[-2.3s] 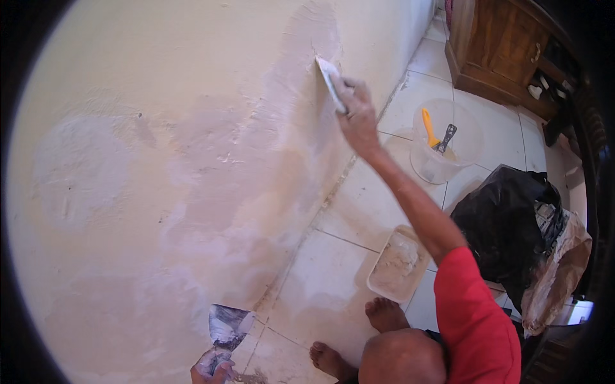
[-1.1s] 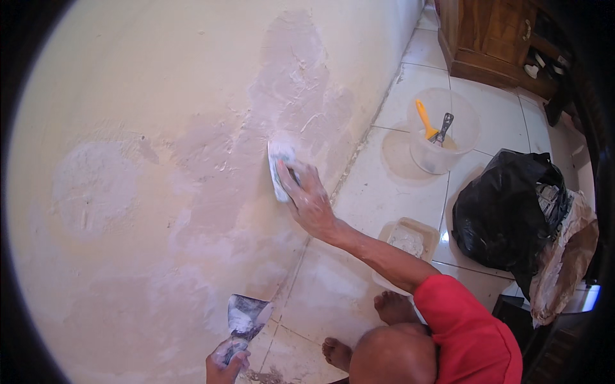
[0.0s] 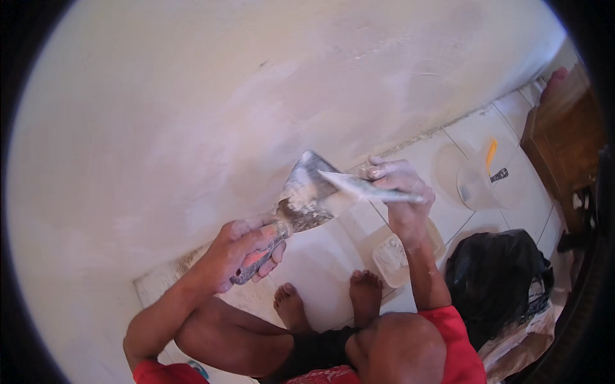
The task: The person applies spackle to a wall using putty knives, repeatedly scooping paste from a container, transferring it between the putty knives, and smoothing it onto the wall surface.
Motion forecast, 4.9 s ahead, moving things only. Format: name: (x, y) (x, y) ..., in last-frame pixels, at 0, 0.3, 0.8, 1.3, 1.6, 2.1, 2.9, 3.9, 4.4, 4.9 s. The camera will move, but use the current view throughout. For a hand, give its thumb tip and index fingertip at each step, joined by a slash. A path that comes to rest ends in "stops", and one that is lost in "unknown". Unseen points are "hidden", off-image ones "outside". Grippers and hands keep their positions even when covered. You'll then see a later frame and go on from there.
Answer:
putty knife with gray and orange handle: (291, 216) (292, 220) (296, 199) (302, 215) (303, 208) (317, 198) (403, 190) (425, 130) (365, 158) (427, 132)
flat rectangular metal scraper blade: (370, 188) (357, 183) (360, 169) (355, 181) (350, 175) (294, 155) (287, 178) (185, 222) (188, 225) (189, 235)
left hand: (271, 228)/(284, 230) (270, 237)/(282, 243) (282, 222)/(290, 228) (284, 230)/(294, 235) (283, 231)/(290, 233) (308, 219)/(308, 216) (274, 211)/(277, 203) (174, 243)/(160, 219) (175, 245)/(161, 221) (172, 243)/(166, 231)
right hand: (373, 191)/(375, 178) (360, 190)/(355, 183) (364, 189)/(357, 178) (363, 192)/(365, 179) (350, 200)/(349, 190) (339, 209)/(325, 189) (391, 216)/(386, 199) (421, 135)/(419, 128) (360, 170)/(376, 152) (426, 138)/(423, 129)

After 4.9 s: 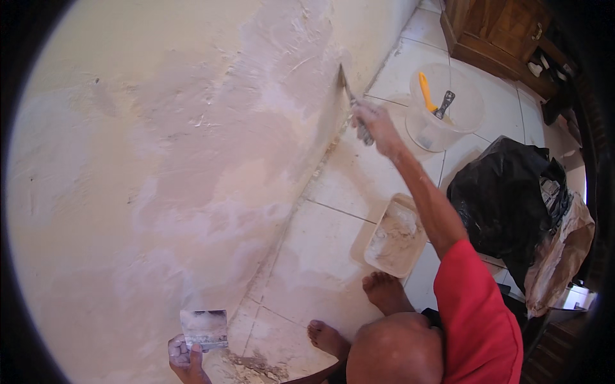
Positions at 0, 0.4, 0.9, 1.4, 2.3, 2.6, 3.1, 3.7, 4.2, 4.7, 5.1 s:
putty knife with gray and orange handle: (354, 103) (324, 169) (353, 169) (338, 200) (331, 129) (333, 127) (329, 132) (353, 122) (405, 156) (425, 155) (398, 165)
flat rectangular metal scraper blade: (205, 329) (213, 328) (219, 302) (272, 227) (261, 288) stops
left hand: (196, 344)/(186, 337) (200, 342)/(190, 333) (204, 310)/(201, 298) (253, 234)/(247, 220) (247, 294)/(238, 285) stops
right hand: (356, 111)/(349, 101) (332, 178)/(323, 168) (375, 184)/(353, 182) (354, 213)/(339, 194) (327, 142)/(327, 126) (328, 139)/(328, 124) (327, 141)/(329, 127) (346, 131)/(349, 115) (409, 165)/(399, 163) (430, 164)/(418, 166) (399, 169)/(391, 167)

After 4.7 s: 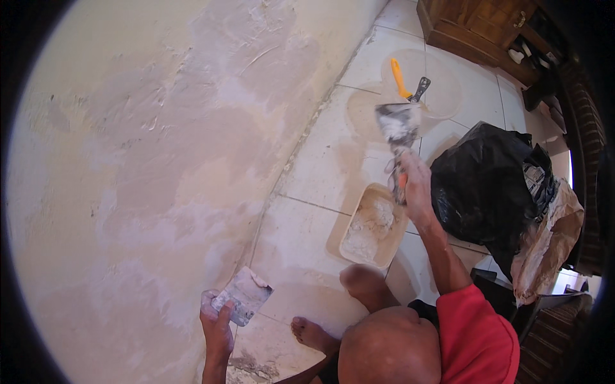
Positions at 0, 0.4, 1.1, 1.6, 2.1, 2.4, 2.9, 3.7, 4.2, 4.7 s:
putty knife with gray and orange handle: (400, 146) (372, 157) (292, 144) (324, 94) (336, 69) (299, 98) (326, 78) (331, 215) (303, 282) (290, 143)
left hand: (231, 303)/(221, 295) (231, 304)/(221, 296) (231, 303)/(222, 295) (233, 303)/(223, 295) (232, 303)/(224, 296) (232, 304)/(223, 297) (232, 304)/(223, 297) (227, 305)/(219, 297) (241, 311)/(231, 312) (245, 308)/(236, 304)
right hand: (405, 155)/(393, 157) (373, 162)/(365, 159) (293, 159)/(293, 140) (320, 105)/(316, 93) (333, 76)/(328, 74) (298, 109)/(295, 99) (323, 88)/(316, 81) (350, 224)/(329, 219) (333, 278)/(321, 288) (328, 172)/(293, 134)

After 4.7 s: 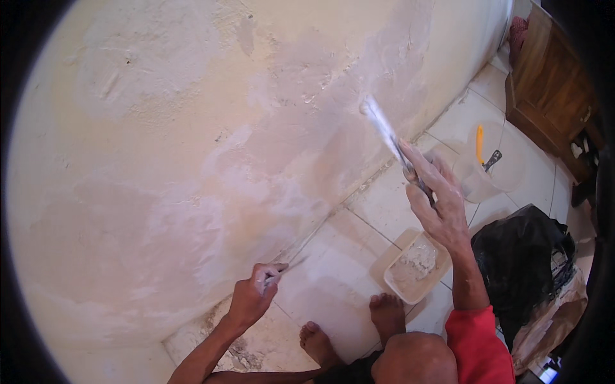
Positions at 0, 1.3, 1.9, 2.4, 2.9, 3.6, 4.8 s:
putty knife with gray and orange handle: (400, 154) (418, 80) (383, 146) (390, 86) (423, 64) (435, 95) (426, 39)
flat rectangular metal scraper blade: (285, 270) (294, 289) stops
left hand: (277, 280)/(271, 273) (282, 297)/(277, 284) stops
right hand: (416, 187)/(407, 147) (413, 101)/(423, 71) (380, 160)/(395, 126) (385, 97)/(392, 78) (420, 92)/(429, 62) (438, 97)/(438, 86) (430, 48)/(429, 38)

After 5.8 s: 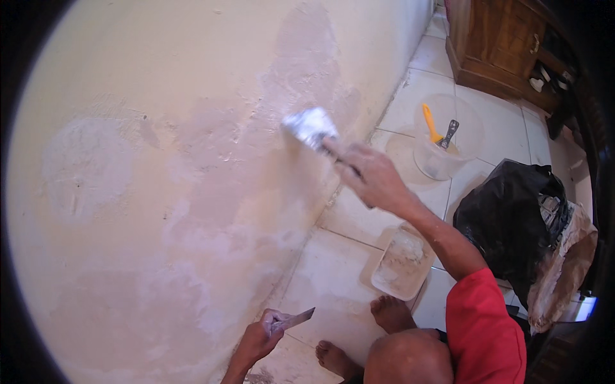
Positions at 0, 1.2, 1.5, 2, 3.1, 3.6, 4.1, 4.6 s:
putty knife with gray and orange handle: (325, 145) (352, 89) (372, 56) (323, 107) (364, 101) (356, 84) (366, 103) (351, 82)
right hand: (342, 161)/(330, 133) (355, 104)/(354, 81) (369, 58)/(361, 57) (330, 134)/(325, 104) (367, 109)/(363, 89) (367, 103)/(361, 78) (368, 114)/(364, 96) (354, 92)/(352, 75)

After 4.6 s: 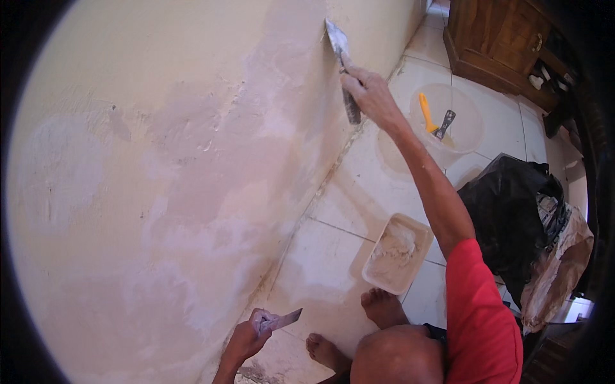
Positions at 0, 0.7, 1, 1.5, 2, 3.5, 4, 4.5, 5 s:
putty knife with gray and orange handle: (343, 67) (340, 70) (307, 143) (351, 104) (335, 127) (313, 130) (310, 114) (333, 134) (327, 151)
right hand: (346, 77)/(344, 60) (338, 87)/(336, 74) (317, 164)/(313, 134) (347, 118)/(347, 102) (331, 150)/(336, 119) (309, 143)/(310, 127) (322, 145)/(316, 109) (333, 151)/(333, 121) (338, 176)/(330, 144)

